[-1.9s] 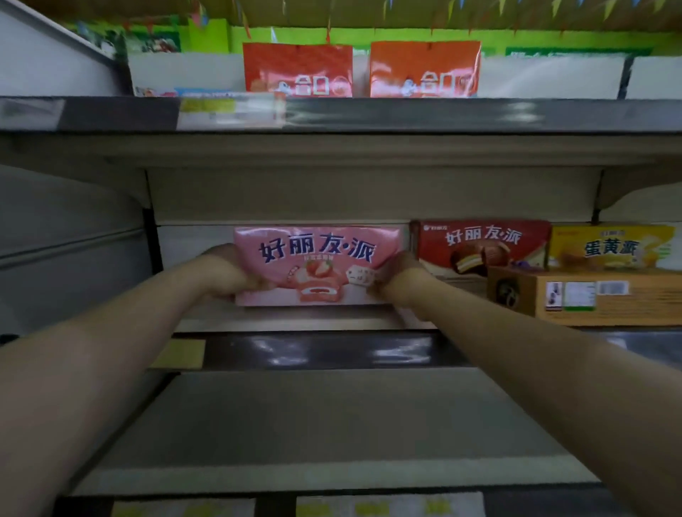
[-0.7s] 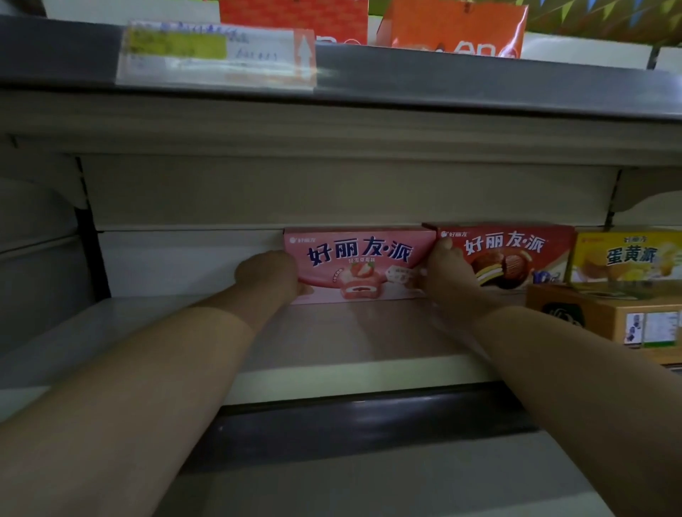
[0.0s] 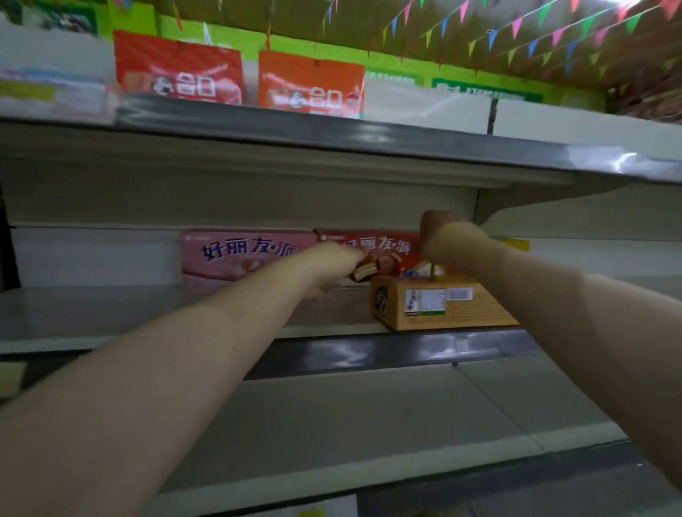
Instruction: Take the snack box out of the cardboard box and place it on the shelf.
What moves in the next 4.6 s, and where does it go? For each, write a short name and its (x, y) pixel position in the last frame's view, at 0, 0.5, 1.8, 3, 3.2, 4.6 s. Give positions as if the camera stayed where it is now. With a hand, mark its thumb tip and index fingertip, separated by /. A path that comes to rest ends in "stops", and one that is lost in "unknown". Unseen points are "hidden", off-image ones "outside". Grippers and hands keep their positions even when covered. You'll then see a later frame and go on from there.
long orange Q hazelnut cake box: (445, 302) (464, 288) (591, 458) (404, 422) (489, 428) (87, 258)
left hand: (368, 245)/(352, 257) (414, 263)/(404, 271) (462, 473)/(424, 431) (443, 479)/(398, 431) (482, 498)/(383, 359) (13, 264)/(23, 260)
right hand: (415, 246)/(424, 238) (491, 269)/(493, 267) outside/(665, 414) (495, 449)/(452, 393) (540, 438)/(495, 329) (184, 275)/(196, 277)

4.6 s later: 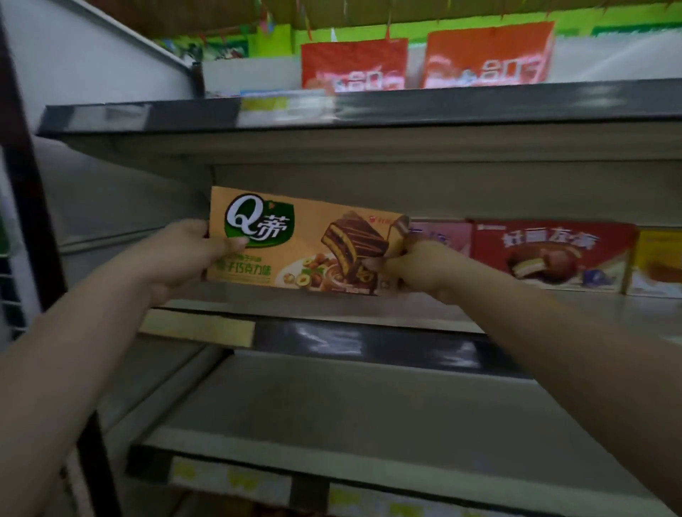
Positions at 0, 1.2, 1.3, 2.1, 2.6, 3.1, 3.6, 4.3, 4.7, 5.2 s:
long orange Q hazelnut cake box: (307, 242) (283, 247) stops
right hand: (365, 261)/(377, 263) (324, 255)/(343, 259) (324, 255)/(342, 258) (675, 333)/outside outside outside outside outside outside outside

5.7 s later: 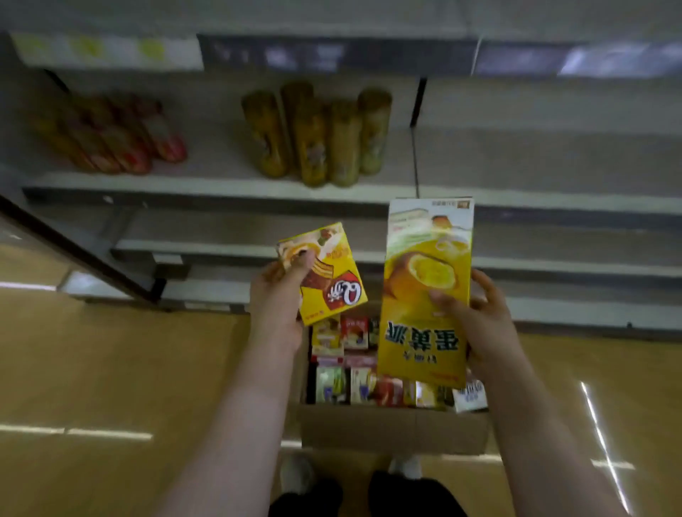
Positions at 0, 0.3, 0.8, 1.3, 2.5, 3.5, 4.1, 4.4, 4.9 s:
small yellow Q cake box: (322, 273) (321, 110) outside outside outside stops
large yellow egg custard pie box: (427, 291) (486, 131) hidden outside outside hidden hidden outside hidden
left hand: (316, 255)/(300, 258) (312, 64)/(280, 82) unknown
right hand: (430, 294)/(459, 268) (495, 136)/(529, 101) unknown

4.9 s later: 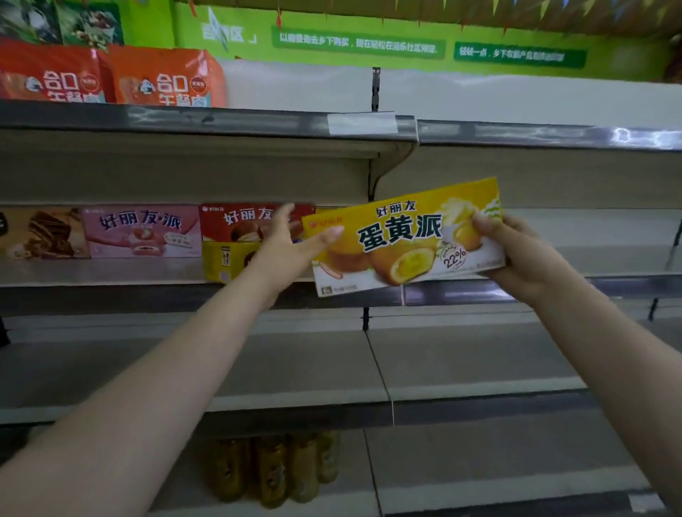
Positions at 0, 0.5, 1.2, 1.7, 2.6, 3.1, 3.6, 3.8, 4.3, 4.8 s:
small yellow Q cake box: (229, 261) (229, 261) (229, 261) (229, 261) (264, 254) (321, 332) (568, 391) outside (649, 320) (654, 233)
large yellow egg custard pie box: (405, 237) (378, 244) (367, 240) (373, 238) (367, 237) stops
left hand: (347, 225)/(300, 202) (348, 253)/(321, 221) (343, 251)/(312, 221) (339, 241)/(297, 206) (288, 279)/(255, 245) (328, 366)/(277, 303) (589, 437)/(515, 359) outside/(592, 384) (662, 326)/(574, 282) (647, 236)/(599, 228)
right hand: (474, 223)/(460, 221) (413, 251)/(410, 240) (405, 211)/(403, 221) (403, 207)/(405, 226) (340, 254)/(354, 248) (341, 344)/(344, 326) (608, 417)/(557, 365) outside/(665, 378) outside/(640, 258) (668, 228)/(656, 227)

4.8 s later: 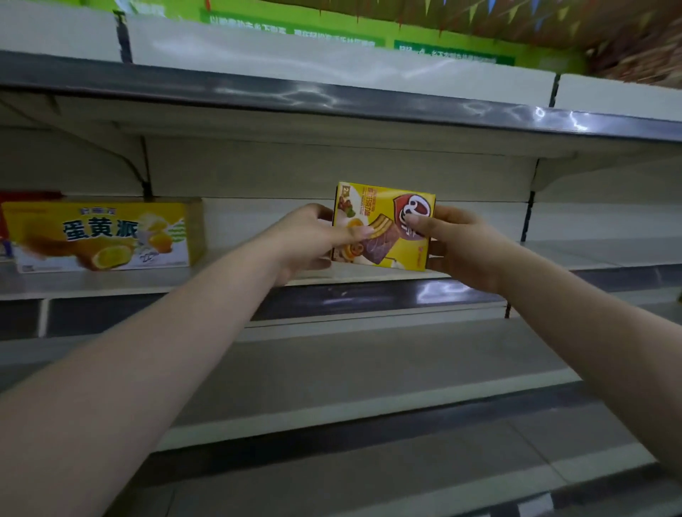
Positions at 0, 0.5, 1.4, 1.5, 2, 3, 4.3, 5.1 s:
small yellow Q cake box: (384, 226) (435, 211) (438, 218) (438, 229) (455, 230) (434, 237) (434, 226) hidden
left hand: (373, 231)/(349, 221) (432, 205)/(417, 194) (431, 204)/(417, 209) (439, 215)/(414, 213) (436, 226)/(422, 215) (428, 237)/(411, 235) (386, 243)/(390, 244) outside
right hand: (405, 220)/(398, 218) (460, 219)/(445, 198) (481, 219)/(473, 197) (481, 209)/(479, 192) (491, 214)/(457, 201) (448, 253)/(446, 243) (436, 238)/(446, 246) outside

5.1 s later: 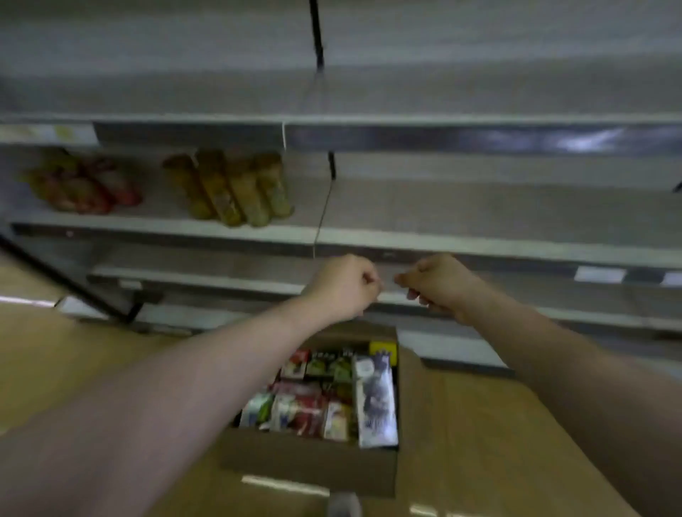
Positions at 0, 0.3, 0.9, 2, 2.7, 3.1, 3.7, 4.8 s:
white and brown cocoa pie box: (375, 400) (375, 400) (376, 400) (316, 363) (296, 368) (300, 369) (287, 366) (299, 368)
small yellow egg custard pie box: (338, 421) (338, 421) (338, 421) (338, 421) (338, 421) (336, 424) (366, 367) (356, 377)
left hand: (383, 282)/(379, 295) (321, 348)/(326, 349) (359, 386)/(351, 382) (257, 369)/(270, 370) (264, 369)/(268, 367) (270, 368)/(272, 367) (261, 367)/(261, 370) (272, 366)/(272, 368)
right hand: (392, 275)/(409, 290) (381, 365)/(382, 380) (381, 375)/(386, 369) (324, 382)/(330, 360) (347, 377)/(349, 353) (333, 439)/(325, 410) (362, 373)/(375, 355) (354, 372)/(358, 366)

